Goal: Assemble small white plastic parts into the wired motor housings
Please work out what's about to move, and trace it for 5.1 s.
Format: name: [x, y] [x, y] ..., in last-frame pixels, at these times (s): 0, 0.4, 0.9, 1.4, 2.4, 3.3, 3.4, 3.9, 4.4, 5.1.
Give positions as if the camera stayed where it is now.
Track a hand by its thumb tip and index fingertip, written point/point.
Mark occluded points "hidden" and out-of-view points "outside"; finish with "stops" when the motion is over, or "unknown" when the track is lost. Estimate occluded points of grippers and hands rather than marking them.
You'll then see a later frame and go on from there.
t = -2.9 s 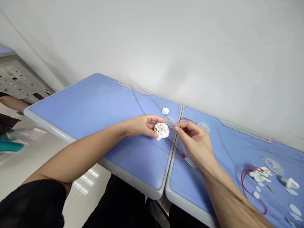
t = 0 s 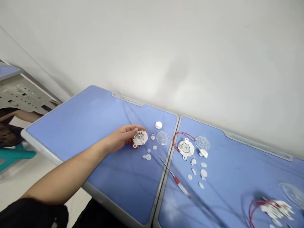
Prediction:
white motor housing with red wires: [140, 138] [137, 140] [138, 142] [137, 142] [137, 153] [137, 154] [137, 154] [138, 153] stops
tiny white plastic gear: [144, 156] [144, 156] [144, 156] [144, 157] [147, 146] [145, 147] [145, 147] [144, 146] [142, 147] hidden
left hand: [142, 130]/[147, 131] [140, 129]/[145, 135] [143, 129]/[146, 135] [140, 128]/[145, 136] [146, 138]/[150, 149] [144, 138]/[151, 149] [145, 138]/[151, 150] [144, 135]/[152, 149] [143, 136]/[150, 149] [146, 143]/[151, 144]

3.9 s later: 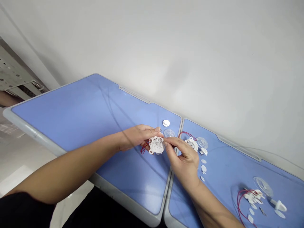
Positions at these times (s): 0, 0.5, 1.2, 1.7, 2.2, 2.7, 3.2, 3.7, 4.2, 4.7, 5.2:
white motor housing with red wires: [156, 145] [155, 145] [153, 145] [151, 139] [148, 135] [147, 133] [148, 134] [148, 136] stops
left hand: [169, 128]/[167, 142] [168, 129]/[165, 143] [166, 136]/[164, 139] [159, 141]/[161, 135] [153, 137]/[157, 132] [152, 134]/[155, 129] [152, 135]/[156, 130] [155, 135]/[157, 132] [156, 132]/[157, 131] stops
right hand: [168, 143]/[162, 144] [167, 144]/[160, 143] [171, 142]/[168, 144] [164, 152]/[159, 152] [171, 146]/[166, 147] [168, 149]/[163, 150] [166, 145]/[159, 145] [166, 145]/[161, 147] [160, 152]/[156, 151] [171, 143]/[165, 143] [163, 146]/[157, 145]

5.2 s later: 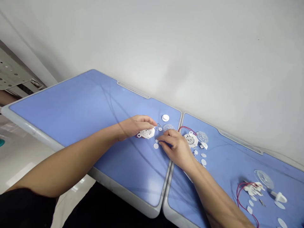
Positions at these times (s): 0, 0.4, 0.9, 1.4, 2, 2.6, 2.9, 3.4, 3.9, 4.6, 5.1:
white motor housing with red wires: [148, 132] [148, 133] [148, 133] [148, 133] [148, 134] [149, 136] [151, 138] stops
small white plastic gear: [156, 141] [156, 141] [156, 141] [156, 141] [158, 139] [159, 139] [159, 140] [159, 140] [159, 140] [158, 140] [162, 139]
left hand: [154, 128]/[157, 127] [154, 128]/[157, 127] [155, 128]/[158, 128] [155, 128]/[158, 129] [156, 128]/[159, 129] [158, 131]/[161, 132] [158, 132]/[162, 133] stops
right hand: [162, 141]/[156, 140] [160, 142]/[154, 140] [163, 140]/[156, 139] [160, 141]/[153, 141] [161, 139]/[156, 140] [160, 138]/[160, 141] [159, 139]/[160, 142] [158, 139]/[160, 144] [159, 141]/[160, 144] [159, 142]/[159, 144] [163, 139]/[165, 144]

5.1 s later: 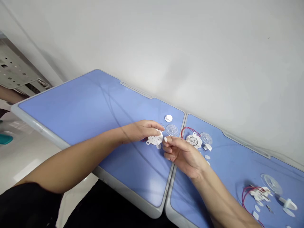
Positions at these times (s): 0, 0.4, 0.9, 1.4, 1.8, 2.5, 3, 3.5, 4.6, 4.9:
left hand: [162, 134]/[165, 132] [161, 134]/[166, 132] [161, 136]/[166, 132] [162, 138]/[167, 135] [164, 138]/[168, 136] stops
right hand: [166, 140]/[168, 144] [168, 139]/[170, 142] [164, 139]/[167, 144] [167, 139]/[166, 144] [167, 142]/[163, 144] [166, 143]/[162, 144] stops

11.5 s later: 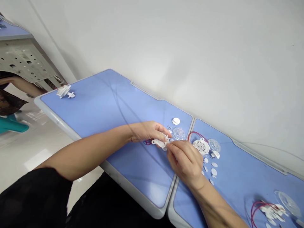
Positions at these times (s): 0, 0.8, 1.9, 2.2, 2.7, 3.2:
small white plastic gear: [167, 145] [171, 142] [169, 141] [170, 140] [170, 140] [168, 141]
left hand: [168, 142]/[173, 139] [173, 142]/[173, 138] [175, 142]/[168, 142] [175, 141]/[168, 142] [169, 140]/[172, 139] [170, 140]/[172, 140]
right hand: [170, 148]/[165, 147] [172, 144]/[173, 146] [169, 142]/[168, 139] [170, 141]/[169, 141] [170, 142]/[169, 139] [169, 144]/[168, 142]

